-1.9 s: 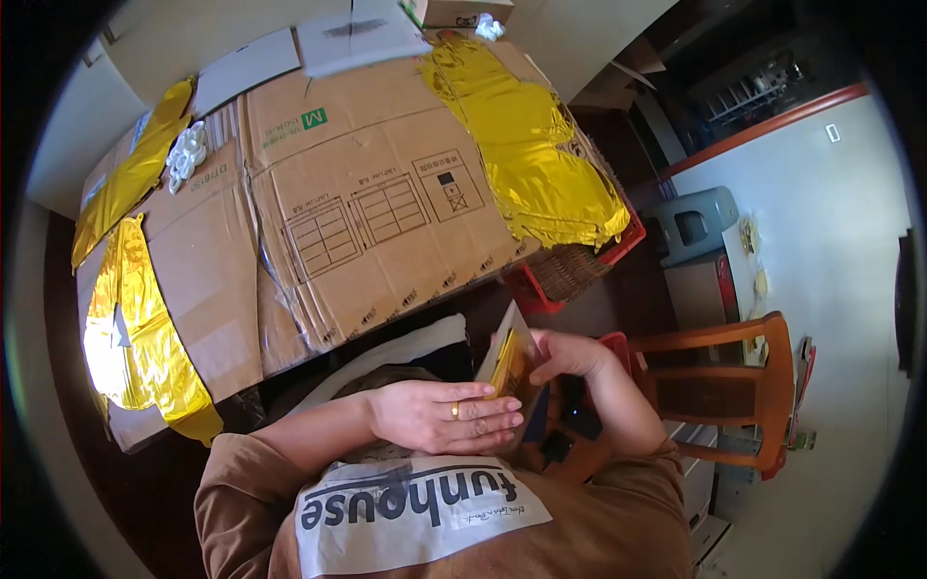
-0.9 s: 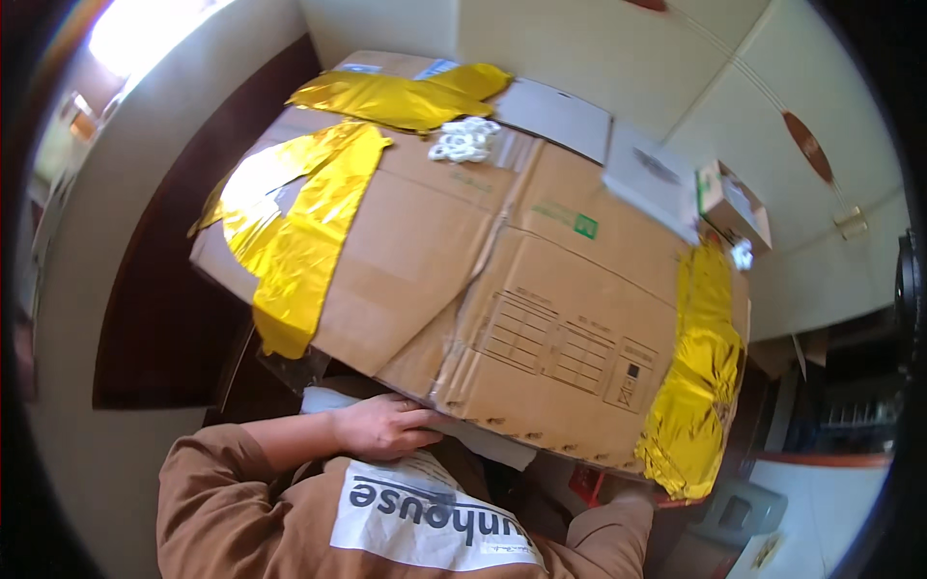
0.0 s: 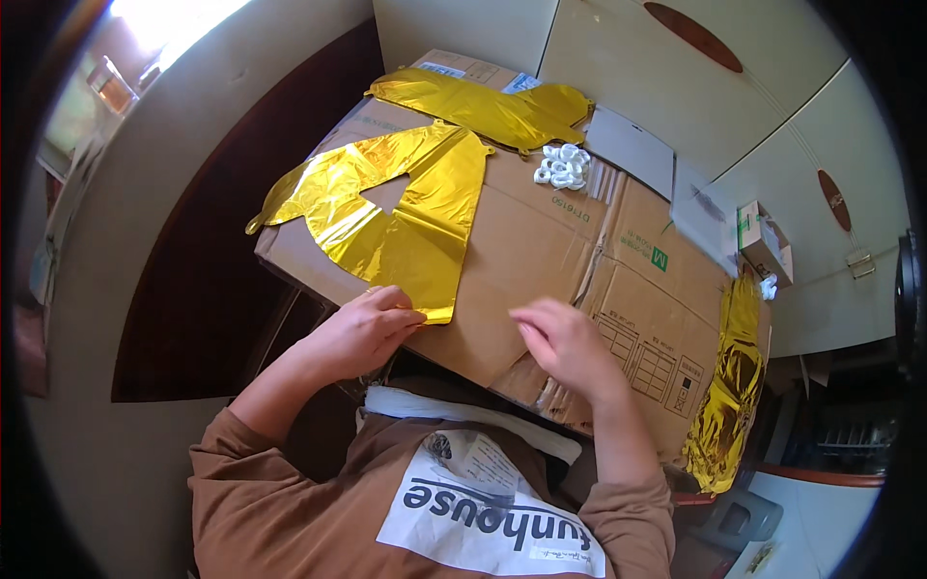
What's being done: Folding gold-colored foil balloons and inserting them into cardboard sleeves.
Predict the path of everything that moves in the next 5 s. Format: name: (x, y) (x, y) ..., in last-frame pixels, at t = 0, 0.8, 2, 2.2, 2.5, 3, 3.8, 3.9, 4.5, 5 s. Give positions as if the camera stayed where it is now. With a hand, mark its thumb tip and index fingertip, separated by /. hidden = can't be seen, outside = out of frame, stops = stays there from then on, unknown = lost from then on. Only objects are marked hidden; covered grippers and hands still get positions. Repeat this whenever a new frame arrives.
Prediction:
gold foil letter A balloon: (420, 224) (411, 230) (329, 148) (298, 157) (215, 181) (220, 147) (586, 339) (584, 337) (576, 334) (576, 334)
gold foil letter balloon with rounded lobes: (731, 384) (731, 384) (731, 384) (731, 384) (731, 384) (731, 384) (731, 384) (731, 384) (731, 384) (702, 368)
left hand: (411, 334)/(420, 318) (404, 317)/(387, 307) (239, 120)/(242, 123) (221, 129)/(224, 134) (125, 192)/(129, 200) (211, 152)/(216, 136) (556, 342)/(576, 299) (542, 323)/(564, 281) (602, 290)/(617, 265) (652, 292)/(664, 276)
right hand: (524, 329)/(517, 317) (450, 325)/(451, 298) (420, 266)/(432, 212) (427, 269)/(438, 207) (416, 271)/(424, 204) (435, 228)/(458, 191) (670, 330)/(676, 330) (677, 335)/(693, 317) (675, 362)/(679, 340) (728, 301)/(735, 312)

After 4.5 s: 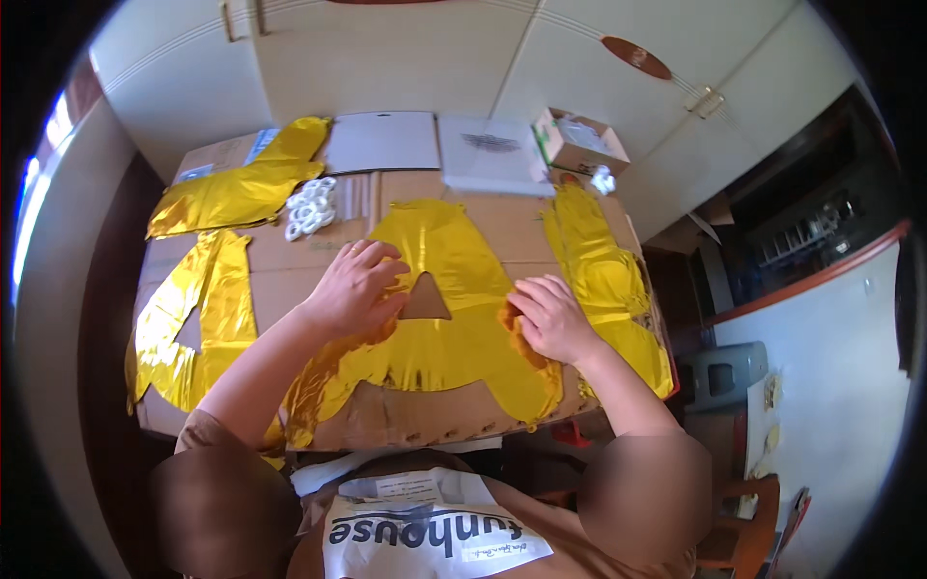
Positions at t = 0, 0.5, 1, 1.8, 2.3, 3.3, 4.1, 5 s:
gold foil letter balloon with rounded lobes: (608, 282) (581, 291) (583, 287) (588, 276) (599, 282) (743, 312) (420, 332) (406, 310)
left hand: (401, 301)/(402, 269) (454, 272)/(458, 249) (565, 236)/(574, 213) (537, 204)/(536, 184) (590, 265)/(588, 225) (575, 211)/(575, 186) (369, 313)/(368, 286) (314, 231)/(310, 219)
right hand: (526, 318)/(515, 296) (570, 217)/(584, 223) (580, 216)/(582, 222) (598, 215)/(593, 218) (624, 224)/(618, 220) (760, 307)/(755, 292) (418, 224)/(430, 217) (429, 221)/(430, 201)

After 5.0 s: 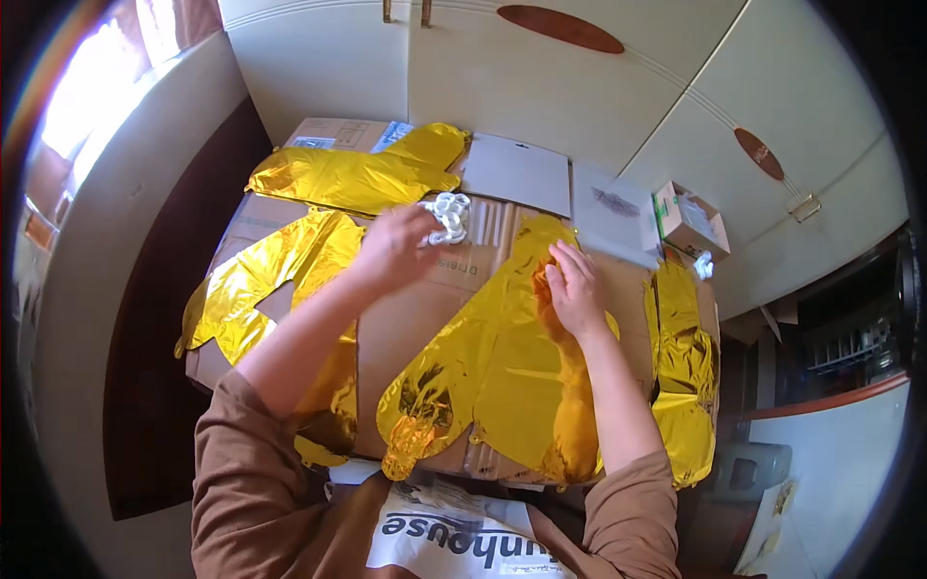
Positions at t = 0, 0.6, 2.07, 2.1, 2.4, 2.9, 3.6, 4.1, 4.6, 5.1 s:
gold foil letter L balloon: (362, 175) (349, 177) (343, 181) (340, 180) (371, 170) (235, 91) (430, 134) (646, 244) (544, 344) (527, 356)
left hand: (440, 246)/(439, 233) (434, 178)/(436, 178) (430, 163)/(422, 163) (429, 162)/(421, 161) (405, 131)/(398, 135) (210, 25)/(203, 35) outside (504, 250)/(534, 327) (531, 263)/(510, 209) (494, 350)/(502, 315)
right hand: (549, 267)/(553, 247) (559, 266)/(558, 259) (454, 193)/(446, 185) (453, 194)/(446, 188) (415, 180)/(420, 170) (405, 204)/(406, 185) (523, 55)/outside (771, 284)/(771, 258) (554, 454)/(556, 444) (540, 463)/(540, 453)

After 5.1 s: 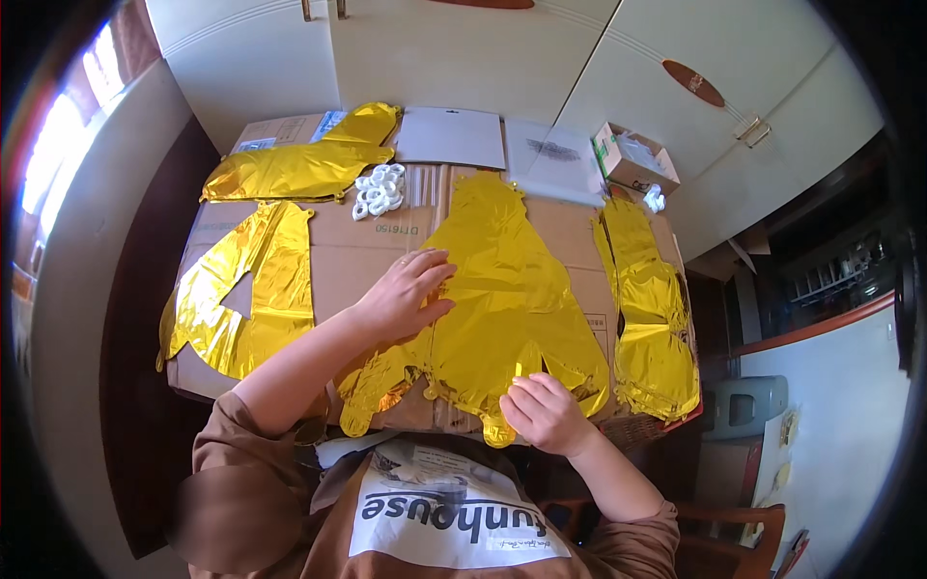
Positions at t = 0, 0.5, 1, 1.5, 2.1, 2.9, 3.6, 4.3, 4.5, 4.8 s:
gold foil letter balloon with rounded lobes: (553, 301) (553, 301) (553, 301) (559, 349) (548, 324) (548, 311) stops
gold foil letter L balloon: (488, 304) (488, 304) (488, 304) (500, 320) (490, 315) stops
left hand: (448, 304)/(451, 269) (447, 311)/(457, 280) (443, 312)/(455, 280) (445, 312)/(456, 279) (437, 287)/(445, 255) (460, 314)/(467, 287) (457, 331)/(466, 292) (459, 329)/(464, 291) stops
right hand: (512, 410)/(510, 400) (512, 415)/(508, 401) (560, 442)/(562, 442) (549, 416)/(534, 416) (553, 419)/(550, 411) (556, 417)/(550, 414) (559, 426)/(557, 419) (553, 422)/(549, 418) stops

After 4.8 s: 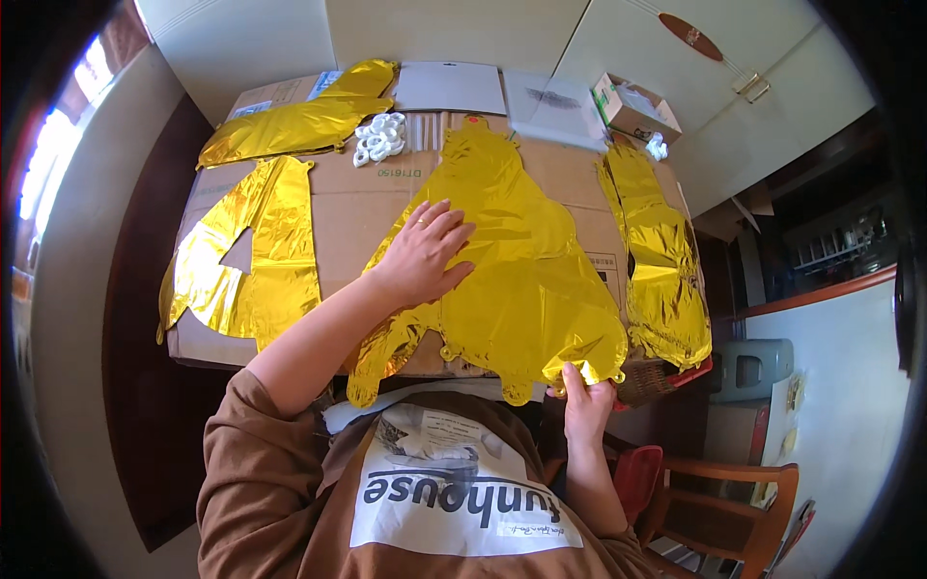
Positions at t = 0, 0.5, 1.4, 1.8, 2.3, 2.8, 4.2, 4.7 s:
gold foil letter L balloon: (495, 261) (500, 264) (505, 263) (512, 264) (509, 265) (512, 268) (511, 267) (522, 257)
left hand: (467, 266)/(470, 224) (463, 294)/(476, 255) stops
right hand: (568, 364)/(565, 357) (565, 363)/(560, 356) (568, 364)/(565, 360) (523, 356)/(536, 352) (581, 350)/(588, 330) (541, 356)/(558, 346) (516, 350)/(517, 311) (513, 351)/(515, 313)

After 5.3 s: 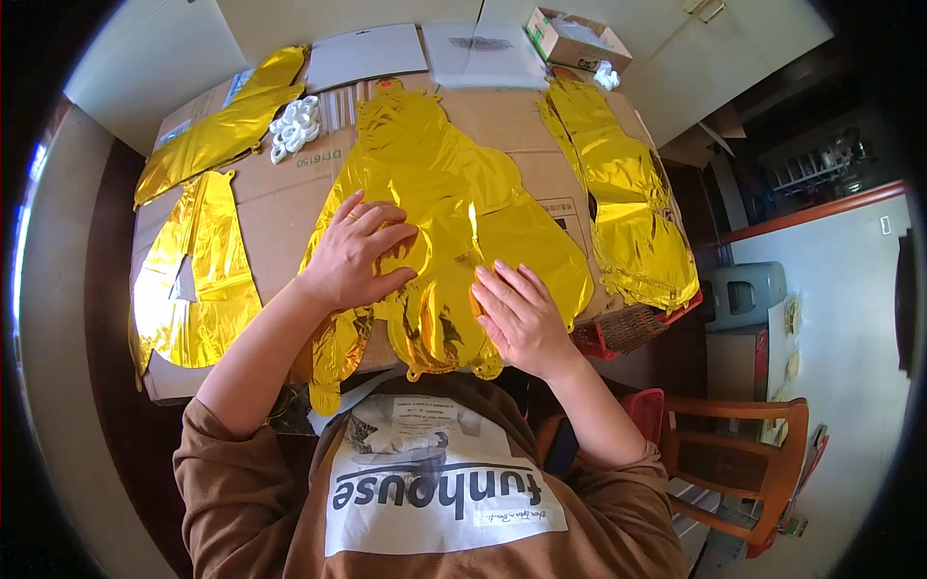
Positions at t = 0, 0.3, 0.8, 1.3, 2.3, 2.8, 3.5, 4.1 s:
gold foil letter balloon with rounded lobes: (495, 185) (495, 185) (495, 185) (495, 185) (480, 186) (436, 189) (436, 193) (440, 249)
gold foil letter L balloon: (436, 234) (436, 234) (436, 234) (436, 234) (436, 234) (436, 234) (436, 234) (412, 231)
left hand: (405, 273)/(413, 228) (401, 245)/(414, 212) (464, 277)/(477, 258) (462, 277)/(479, 256) (464, 281)/(477, 262) (463, 282)/(479, 262) (464, 283)/(479, 262) (442, 211)/(456, 190)
right hand: (482, 319)/(478, 288) (482, 321)/(480, 289) (485, 328)/(480, 294) (518, 374)/(509, 350) (499, 173)/(514, 166) (460, 166)/(453, 150) (470, 206)/(463, 181) (467, 209)/(460, 184)

